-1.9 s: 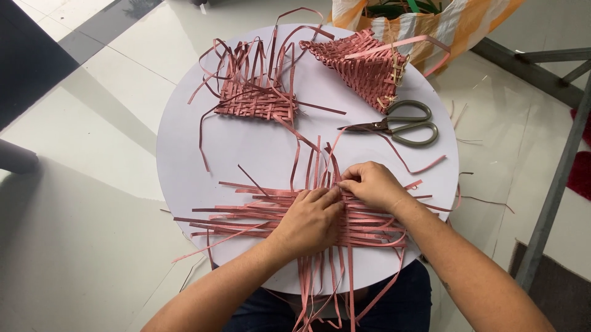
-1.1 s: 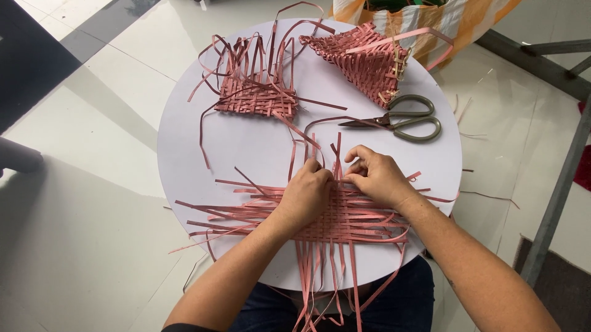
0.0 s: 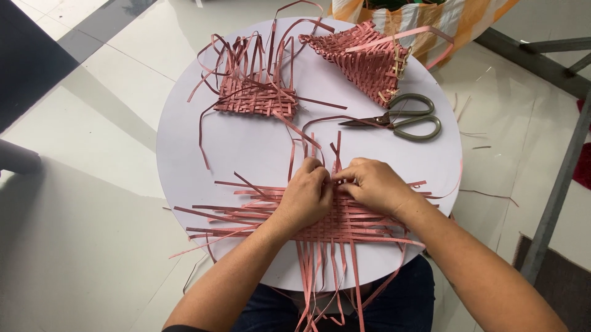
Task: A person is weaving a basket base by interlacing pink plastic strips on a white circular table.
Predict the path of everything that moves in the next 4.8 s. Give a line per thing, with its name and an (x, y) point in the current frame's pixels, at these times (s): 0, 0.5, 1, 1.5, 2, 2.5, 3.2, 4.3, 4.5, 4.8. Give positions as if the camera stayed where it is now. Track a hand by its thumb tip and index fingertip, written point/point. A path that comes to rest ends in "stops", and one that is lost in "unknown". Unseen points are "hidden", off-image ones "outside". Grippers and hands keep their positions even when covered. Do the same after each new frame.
long pink plastic weaving strip: (438, 197) (422, 177) (421, 175) (420, 174) (421, 174) (421, 178) (420, 183) (431, 188) (425, 185) (416, 185)
left hand: (329, 185)/(326, 186) (327, 169)/(330, 165) (332, 174)/(332, 160) (333, 176)/(334, 173) (318, 192)/(320, 191) (320, 185)/(326, 179) (319, 188)/(328, 167) (313, 197)/(321, 159) (313, 197)/(318, 162) (312, 197)/(316, 162)
right hand: (343, 183)/(333, 179) (338, 188)/(332, 188) (342, 189)/(337, 186) (339, 188)/(337, 186) (335, 186)/(334, 186) (335, 184)/(332, 183) (342, 182)/(334, 174) (358, 181)/(356, 176) (331, 190)/(325, 186) (326, 188)/(321, 183)

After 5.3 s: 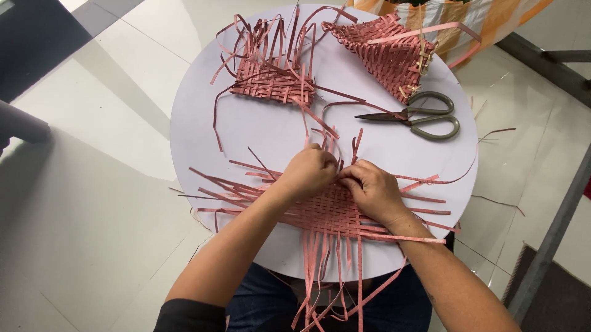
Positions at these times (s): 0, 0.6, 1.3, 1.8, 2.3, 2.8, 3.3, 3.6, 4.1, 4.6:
long pink plastic weaving strip: (431, 182) (431, 178) (430, 173) (423, 175) (430, 186) (435, 189) (428, 185) (424, 188) (419, 186) (417, 179)
left hand: (330, 166)/(337, 167) (334, 176)/(336, 173) (322, 193)/(330, 189) (325, 180)/(326, 178) (335, 193)/(327, 178) (335, 194)/(325, 178) (337, 194)/(328, 171) (334, 195)/(328, 170) (321, 185)/(326, 167) (330, 163)/(327, 163)
right hand: (343, 178)/(339, 176) (344, 180)/(341, 178) (345, 177)/(342, 178) (343, 179)/(339, 175) (380, 179)/(377, 181) (374, 180)/(377, 181) (370, 182)/(368, 184) (352, 211)/(344, 202) (335, 184)/(331, 175) (338, 184)/(335, 179)

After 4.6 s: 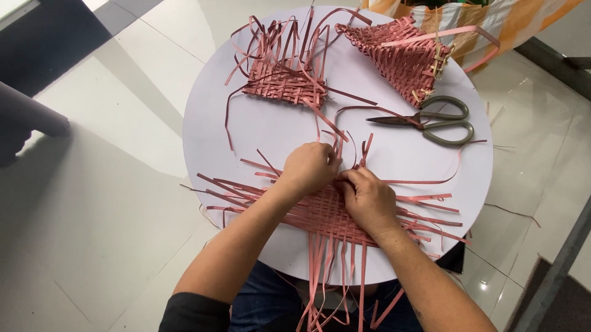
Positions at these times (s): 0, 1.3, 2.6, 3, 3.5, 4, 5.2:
long pink plastic weaving strip: (422, 182) (417, 185) (388, 183) (344, 179) (336, 179) (347, 180) (348, 181)
left hand: (335, 162)/(332, 163) (318, 190)/(320, 185) (294, 175)/(291, 176) (271, 173)/(270, 173) (325, 196)/(321, 181) (328, 201)/(331, 179) (328, 199)/(333, 178)
right hand: (342, 184)/(339, 179) (340, 181)/(339, 182) (330, 189)/(345, 166) (330, 189)/(349, 174) (329, 189)/(343, 178) (364, 187)/(368, 179) (370, 183)/(366, 184)

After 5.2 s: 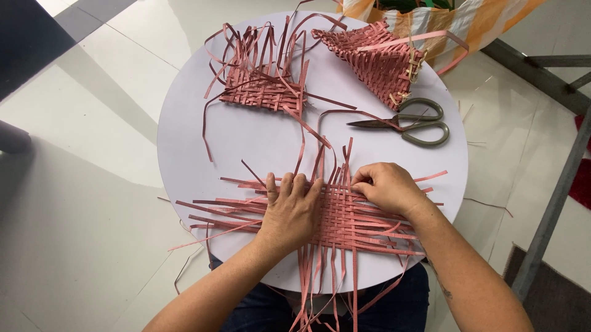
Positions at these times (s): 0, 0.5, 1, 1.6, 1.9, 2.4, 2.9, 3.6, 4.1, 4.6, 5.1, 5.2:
flat pink woven basket base: (328, 218) (328, 217) (327, 218) (328, 216) (328, 214) (325, 205) stops
long pink plastic weaving strip: (335, 186) (339, 187) (334, 186) (332, 185) (330, 184) (323, 175) stops
left hand: (316, 206)/(320, 184) (323, 206)/(320, 184) (318, 206)/(320, 187) (319, 204)/(320, 190) (320, 204)/(312, 193) (320, 199)/(306, 188) (318, 199)/(303, 188) (318, 199)/(305, 190) (319, 199)/(313, 183) (322, 198)/(317, 175) stops
right hand: (356, 187)/(352, 188) (365, 187)/(360, 190) (357, 192)/(356, 193) (346, 208)/(344, 193) (336, 204)/(340, 189) (332, 196)/(335, 180) (331, 196)/(335, 181) (334, 193)/(333, 168) (360, 174)/(356, 177) (349, 177)/(350, 179) (360, 176)/(354, 178) (361, 178)/(354, 179)

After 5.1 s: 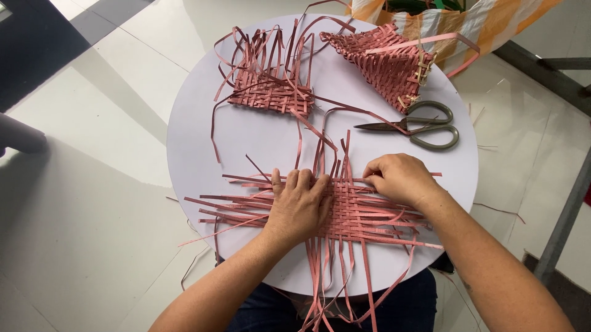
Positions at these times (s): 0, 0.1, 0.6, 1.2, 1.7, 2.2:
left hand: (327, 202)/(325, 179) (327, 201)/(325, 181) (329, 201)/(326, 181) (325, 201)/(321, 181) (328, 201)/(317, 184) (328, 203)/(318, 191)
right hand: (368, 180)/(362, 181) (369, 182)/(362, 183) (354, 196)/(349, 183) (344, 194)/(340, 178) (344, 194)/(340, 183) (355, 193)/(352, 181)

